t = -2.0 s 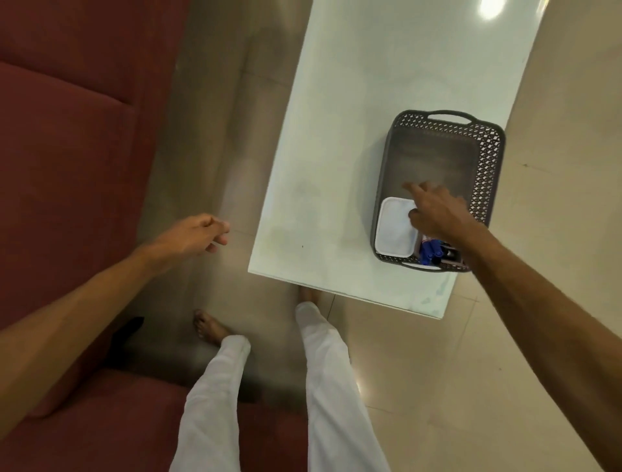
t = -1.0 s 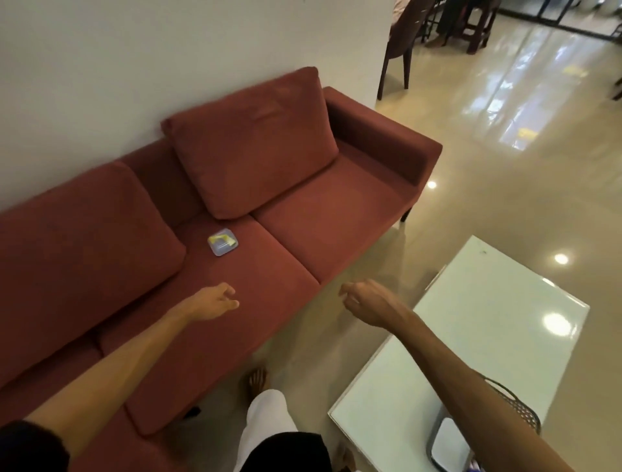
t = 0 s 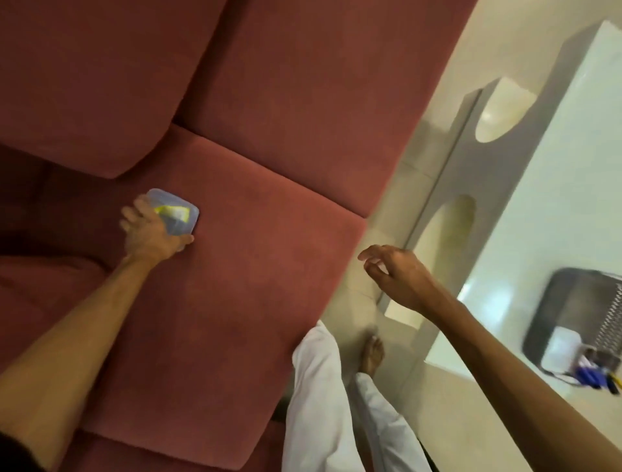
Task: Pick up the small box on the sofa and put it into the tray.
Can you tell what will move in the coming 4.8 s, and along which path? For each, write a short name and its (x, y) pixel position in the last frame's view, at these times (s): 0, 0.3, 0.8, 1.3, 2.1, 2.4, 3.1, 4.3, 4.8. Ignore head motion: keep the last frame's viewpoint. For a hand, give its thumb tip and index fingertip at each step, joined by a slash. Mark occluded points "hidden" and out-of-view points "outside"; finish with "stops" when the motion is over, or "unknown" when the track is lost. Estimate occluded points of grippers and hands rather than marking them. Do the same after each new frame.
small square box with blue-grey lid: (173, 213) (316, 234) (550, 352) outside outside outside (573, 307) stops
left hand: (197, 244)/(141, 204) (337, 239)/(319, 237) (551, 331)/(530, 337) (532, 386)/(513, 381) (516, 330)/(507, 331) (508, 343)/(499, 345) (512, 404)/(508, 402) (513, 402)/(506, 399) (440, 371)/(438, 374)
right hand: (371, 264)/(361, 259) (435, 281)/(435, 264) (579, 372)/(570, 354) outside outside outside (594, 313)/(593, 298) (606, 356)/(596, 331) (533, 338)/(517, 328)

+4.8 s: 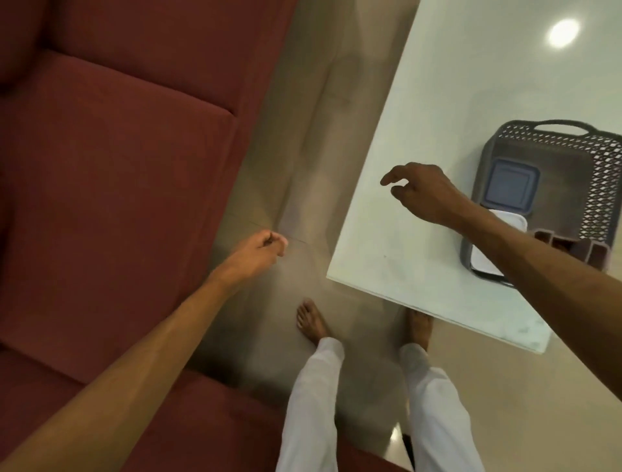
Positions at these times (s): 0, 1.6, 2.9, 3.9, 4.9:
small pink box: hidden hidden (327, 113) (586, 149) (520, 146)
right hand: (401, 191)/(385, 185) (327, 149)/(327, 141) (337, 121)/(341, 128) (601, 150)/(612, 149) (592, 133)/(592, 105)

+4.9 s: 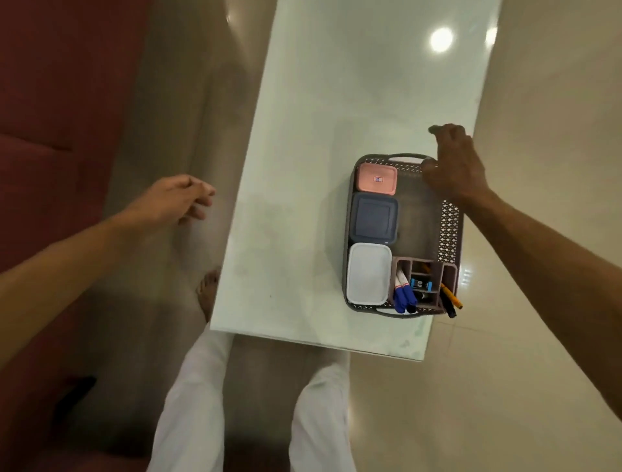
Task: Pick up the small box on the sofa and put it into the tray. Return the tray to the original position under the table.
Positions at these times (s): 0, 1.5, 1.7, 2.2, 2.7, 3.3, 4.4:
small square box with blue-grey lid: (374, 218) (459, 292) (496, 291) (458, 264) (401, 250) (399, 250) (382, 246)
grey perforated plastic tray: (405, 235) (513, 335) (562, 324) (502, 281) (425, 262) (419, 262) (402, 257)
small pink box: (377, 179) (493, 274) (527, 270) (480, 247) (420, 236) (414, 238) (397, 233)
left hand: (210, 190)/(216, 198) (497, 412)/(499, 400) (546, 395)/(548, 385) (488, 335)/(486, 327) (407, 306)/(403, 299) (414, 292)/(399, 297) (393, 284)/(378, 289)
right hand: (428, 169)/(427, 142) (521, 250)/(526, 262) (554, 243)/(561, 253) (501, 231)/(491, 236) (420, 216)/(414, 216) (412, 209)/(413, 213) (405, 210)/(397, 208)

